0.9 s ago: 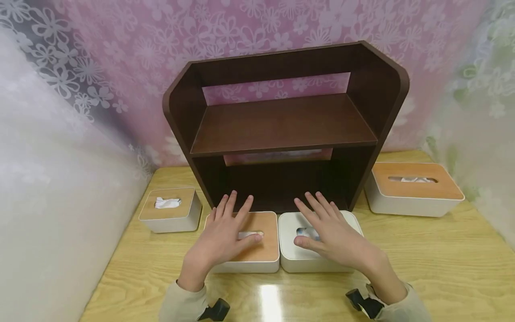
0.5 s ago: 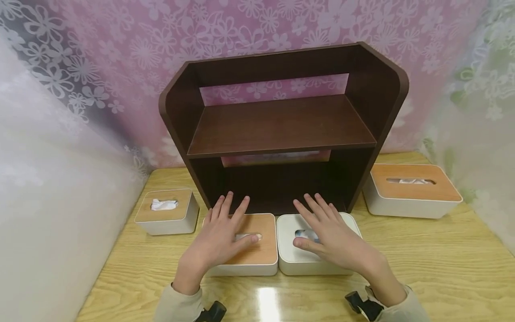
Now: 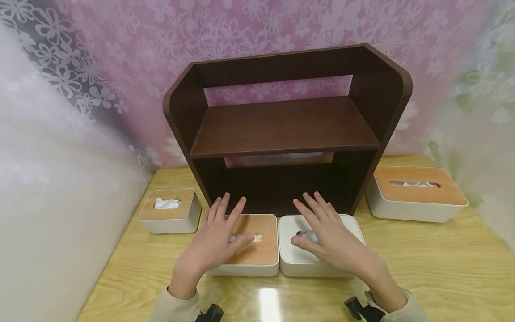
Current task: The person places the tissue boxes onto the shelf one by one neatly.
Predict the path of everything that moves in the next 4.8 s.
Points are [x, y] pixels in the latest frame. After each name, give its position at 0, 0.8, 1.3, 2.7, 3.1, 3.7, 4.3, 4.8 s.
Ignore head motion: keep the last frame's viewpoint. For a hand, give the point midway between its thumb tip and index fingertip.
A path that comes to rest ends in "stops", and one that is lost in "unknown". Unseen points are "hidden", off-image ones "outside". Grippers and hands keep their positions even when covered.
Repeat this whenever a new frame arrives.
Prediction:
white tissue box with orange-brown wooden lid: [244, 244] [244, 244] [244, 244] [238, 244] [235, 239] [236, 229] [240, 223] [242, 216]

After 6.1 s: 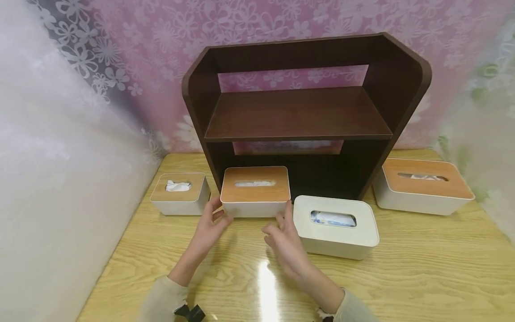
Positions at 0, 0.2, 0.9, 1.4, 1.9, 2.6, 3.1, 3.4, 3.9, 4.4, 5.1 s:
white tissue box with orange-brown wooden lid: [255, 191] [256, 189] [256, 181] [256, 175] [256, 170] stops
left hand: [232, 205] [232, 206] [233, 198] [235, 193] [238, 190] [241, 191] [258, 194] [271, 193] [286, 201] [302, 216] [303, 216]
right hand: [283, 213] [284, 210] [282, 200] [282, 191] [281, 186] [277, 190] [289, 192] [309, 198] [356, 213] [376, 234] [373, 233]

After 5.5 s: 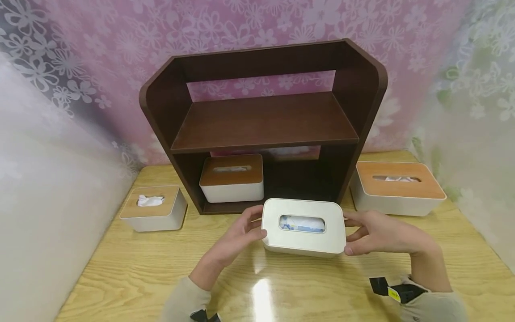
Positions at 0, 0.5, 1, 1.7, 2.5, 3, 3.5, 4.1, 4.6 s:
cream tissue box with matching lid: [303, 226] [300, 216] [299, 213] [300, 209] [300, 198] [300, 195] [299, 191] [298, 186] [299, 182]
left hand: [272, 220] [271, 213] [269, 210] [271, 211] [270, 209] [270, 210] [269, 207] [272, 201] [275, 197]
right hand: [342, 231] [336, 218] [337, 213] [334, 223] [338, 203] [345, 195] [345, 193] [339, 193] [332, 192]

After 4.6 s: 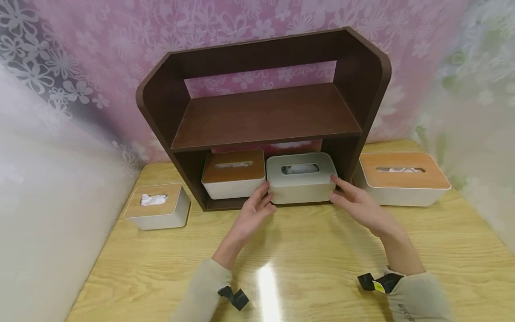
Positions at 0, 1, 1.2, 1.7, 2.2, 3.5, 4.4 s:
left hand: [277, 193] [287, 196] [289, 195] [283, 194] [277, 198] [235, 206] [194, 200]
right hand: [335, 186] [326, 188] [327, 188] [326, 189] [312, 200] [294, 217] [270, 227]

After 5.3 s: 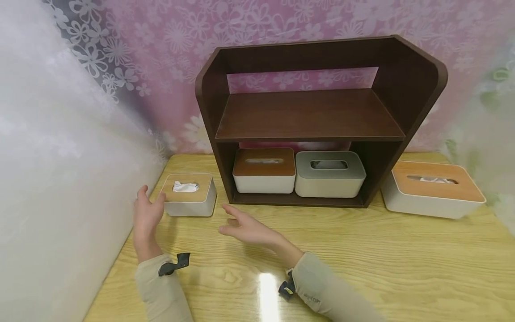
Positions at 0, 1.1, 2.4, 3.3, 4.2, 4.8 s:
small white tissue box with bamboo lid: [188, 195] [187, 194] [167, 178] [196, 167] [244, 153] [257, 141]
left hand: [160, 189] [172, 193] [151, 178] [176, 176] [215, 166] [232, 153]
right hand: [227, 214] [215, 195] [204, 193] [240, 181] [291, 171] [303, 155]

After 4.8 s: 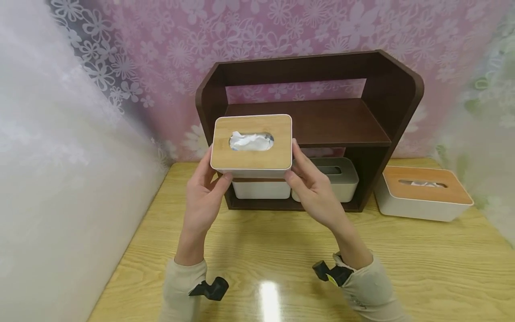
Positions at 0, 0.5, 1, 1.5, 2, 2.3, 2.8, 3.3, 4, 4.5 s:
small white tissue box with bamboo lid: [252, 146] [252, 139] [255, 132] [254, 128] [256, 119] [255, 115] [255, 109] [254, 106] [257, 102] [257, 102]
left hand: [230, 157] [230, 148] [234, 139] [232, 135] [237, 131] [238, 126] [238, 118] [237, 114] [239, 114] [245, 125]
right hand: [295, 157] [295, 148] [297, 141] [295, 133] [293, 126] [291, 122] [289, 114] [288, 111] [292, 109] [304, 121]

